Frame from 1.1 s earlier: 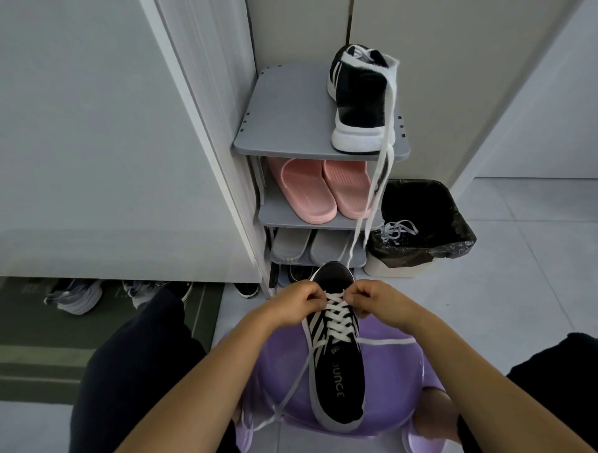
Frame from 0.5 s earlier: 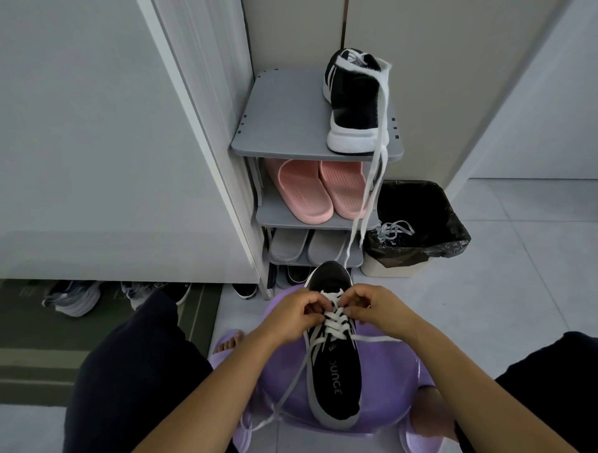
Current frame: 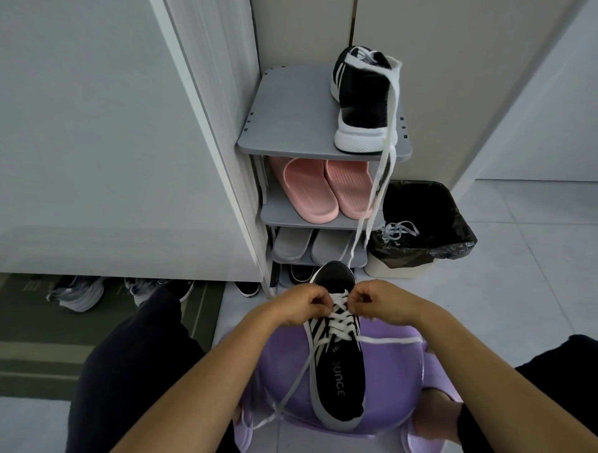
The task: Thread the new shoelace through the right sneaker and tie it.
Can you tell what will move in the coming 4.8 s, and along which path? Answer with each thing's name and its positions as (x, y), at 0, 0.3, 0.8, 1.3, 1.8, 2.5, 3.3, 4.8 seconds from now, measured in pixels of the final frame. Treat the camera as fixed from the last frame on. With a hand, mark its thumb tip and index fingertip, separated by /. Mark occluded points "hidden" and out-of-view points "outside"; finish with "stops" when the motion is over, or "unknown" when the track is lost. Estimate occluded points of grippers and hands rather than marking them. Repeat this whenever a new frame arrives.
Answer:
left hand: (329, 309)/(332, 307) (321, 308)/(323, 308) (331, 322)/(336, 317) (326, 319)/(331, 316) (324, 329)/(327, 322) (324, 316)/(322, 319) (327, 328)/(335, 317) (327, 321)/(331, 327)
right hand: (349, 307)/(349, 308) (354, 306)/(354, 308) (346, 321)/(343, 316) (345, 317)/(342, 312) (349, 321)/(350, 322) (348, 317)/(347, 319) (356, 330)/(355, 325) (356, 323)/(357, 328)

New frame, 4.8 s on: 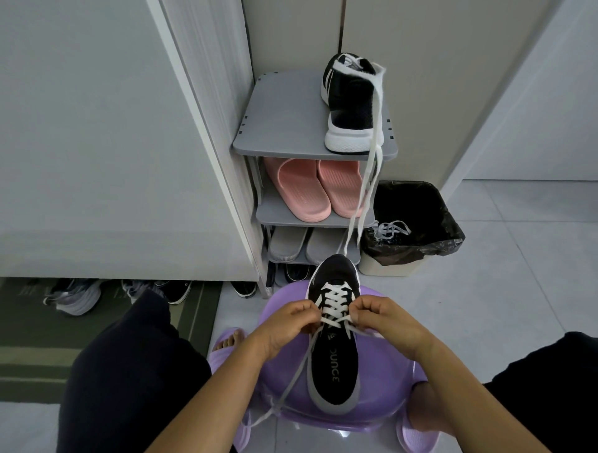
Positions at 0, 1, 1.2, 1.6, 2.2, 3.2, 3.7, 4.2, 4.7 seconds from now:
black sneaker with white stripes: (334, 335) (334, 335) (334, 335) (334, 335) (334, 335) (337, 335) (341, 330) (298, 256) (292, 104)
white shoelace: (335, 307) (339, 310) (338, 310) (339, 312) (339, 312) (341, 306) (350, 308) (306, 230) (294, 64)
left hand: (321, 315)/(325, 320) (325, 312)/(324, 319) (322, 311)/(327, 324) (322, 324)/(325, 331) (296, 324)/(297, 330) (334, 358)/(335, 306) (344, 337)/(347, 333) (286, 281)/(295, 230) (270, 86)/(293, 57)
right hand: (349, 316)/(349, 320) (354, 311)/(356, 320) (351, 317)/(358, 332) (358, 329)/(365, 335) (388, 330)/(397, 339) (346, 341)/(357, 315) (347, 356)/(350, 321) (309, 294)/(319, 238) (380, 30)/(361, 24)

